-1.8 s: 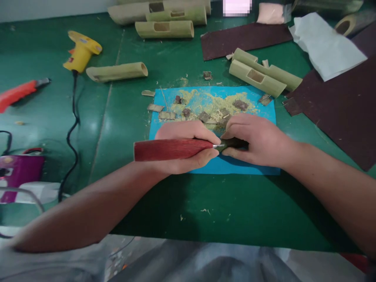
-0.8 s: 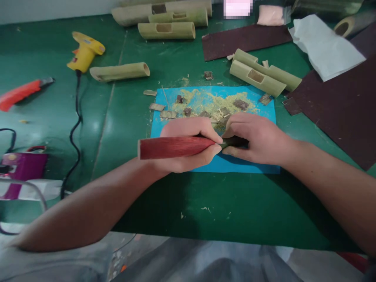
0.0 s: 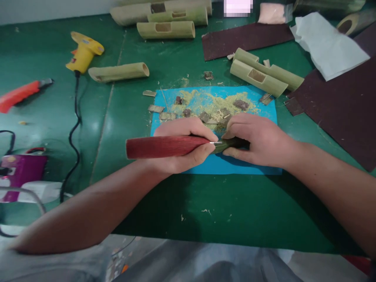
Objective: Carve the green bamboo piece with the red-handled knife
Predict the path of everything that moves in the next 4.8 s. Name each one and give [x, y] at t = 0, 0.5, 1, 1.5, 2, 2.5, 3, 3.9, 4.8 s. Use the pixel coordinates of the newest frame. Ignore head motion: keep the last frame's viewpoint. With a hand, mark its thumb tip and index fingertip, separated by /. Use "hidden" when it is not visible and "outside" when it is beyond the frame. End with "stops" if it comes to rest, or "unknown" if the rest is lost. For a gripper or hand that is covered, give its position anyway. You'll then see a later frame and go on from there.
red-handled carving knife: [169, 146] [176, 147] [163, 154] [172, 146] [178, 145] [173, 146] [177, 148] [176, 149] [177, 152]
left hand: [213, 148]/[215, 145] [217, 149]/[218, 144] [215, 147]/[209, 154] [218, 146]/[217, 145] [222, 149]/[219, 142] [217, 148]/[219, 146] [221, 151]/[221, 147] [219, 149]/[220, 146] [220, 151]/[224, 152]

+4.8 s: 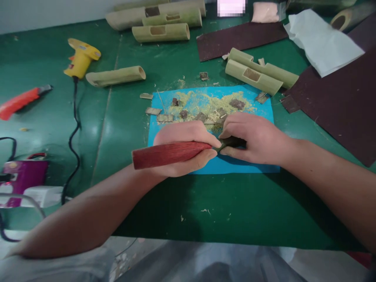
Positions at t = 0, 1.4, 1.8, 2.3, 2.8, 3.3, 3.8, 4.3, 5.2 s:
red-handled carving knife: [173, 154] [176, 159] [182, 135] [192, 92] [210, 20] [169, 130] [178, 152] [182, 179] [183, 190]
left hand: [216, 150]/[220, 151] [217, 141]/[216, 148] unknown

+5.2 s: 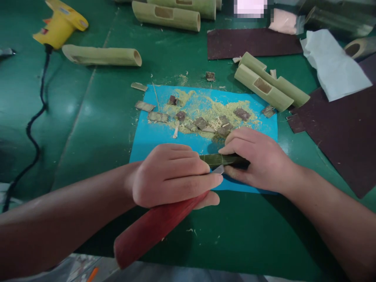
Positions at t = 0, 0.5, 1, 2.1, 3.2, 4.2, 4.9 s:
red-handled carving knife: [166, 217] [168, 216] [166, 218] [164, 215] [167, 213] [118, 216] [121, 199]
left hand: [216, 200]/[217, 192] [215, 193]/[220, 191] [215, 187]/[218, 191] [220, 195]/[218, 181] [216, 189]/[219, 181] [201, 176]/[202, 185] [198, 167]/[198, 175]

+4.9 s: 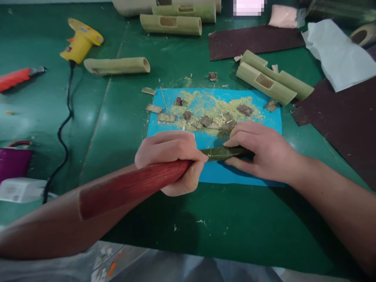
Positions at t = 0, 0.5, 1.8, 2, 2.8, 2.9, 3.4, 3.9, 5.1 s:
red-handled carving knife: [141, 184] [136, 176] [143, 168] [138, 172] [140, 176] [148, 175] [140, 176] [143, 175] [137, 165]

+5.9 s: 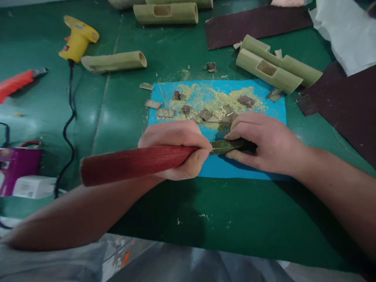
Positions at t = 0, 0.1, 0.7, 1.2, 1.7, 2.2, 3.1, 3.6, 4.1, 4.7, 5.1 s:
red-handled carving knife: [143, 163] [145, 164] [150, 167] [155, 165] [154, 165] [160, 169] [161, 166] [166, 168] [170, 168] [141, 161] [167, 162]
dark green bamboo piece: [227, 146] [227, 146] [228, 145] [229, 145] [229, 145] [232, 145] [233, 145] [234, 144] [236, 145] [229, 146] [234, 145]
left hand: [213, 149]/[211, 156] [212, 149]/[211, 156] [212, 149]/[212, 156] [218, 153]/[217, 155] [215, 152]/[217, 153] [222, 156]/[222, 155] [224, 161]/[222, 155] [225, 165]/[225, 155] [226, 155]/[225, 162] [218, 158]/[217, 151] [224, 171]/[228, 152]

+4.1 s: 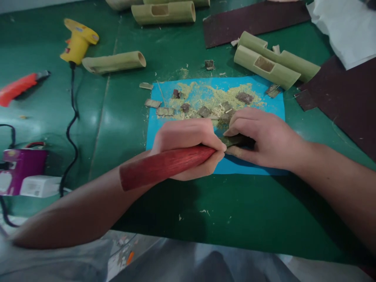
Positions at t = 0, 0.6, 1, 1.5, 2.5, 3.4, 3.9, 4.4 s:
red-handled carving knife: [169, 164] [140, 156] [166, 158] [167, 157] [168, 156] [161, 158] [170, 158] [170, 160]
left hand: [224, 151]/[223, 157] [216, 153]/[215, 146] [222, 165]/[226, 147] unknown

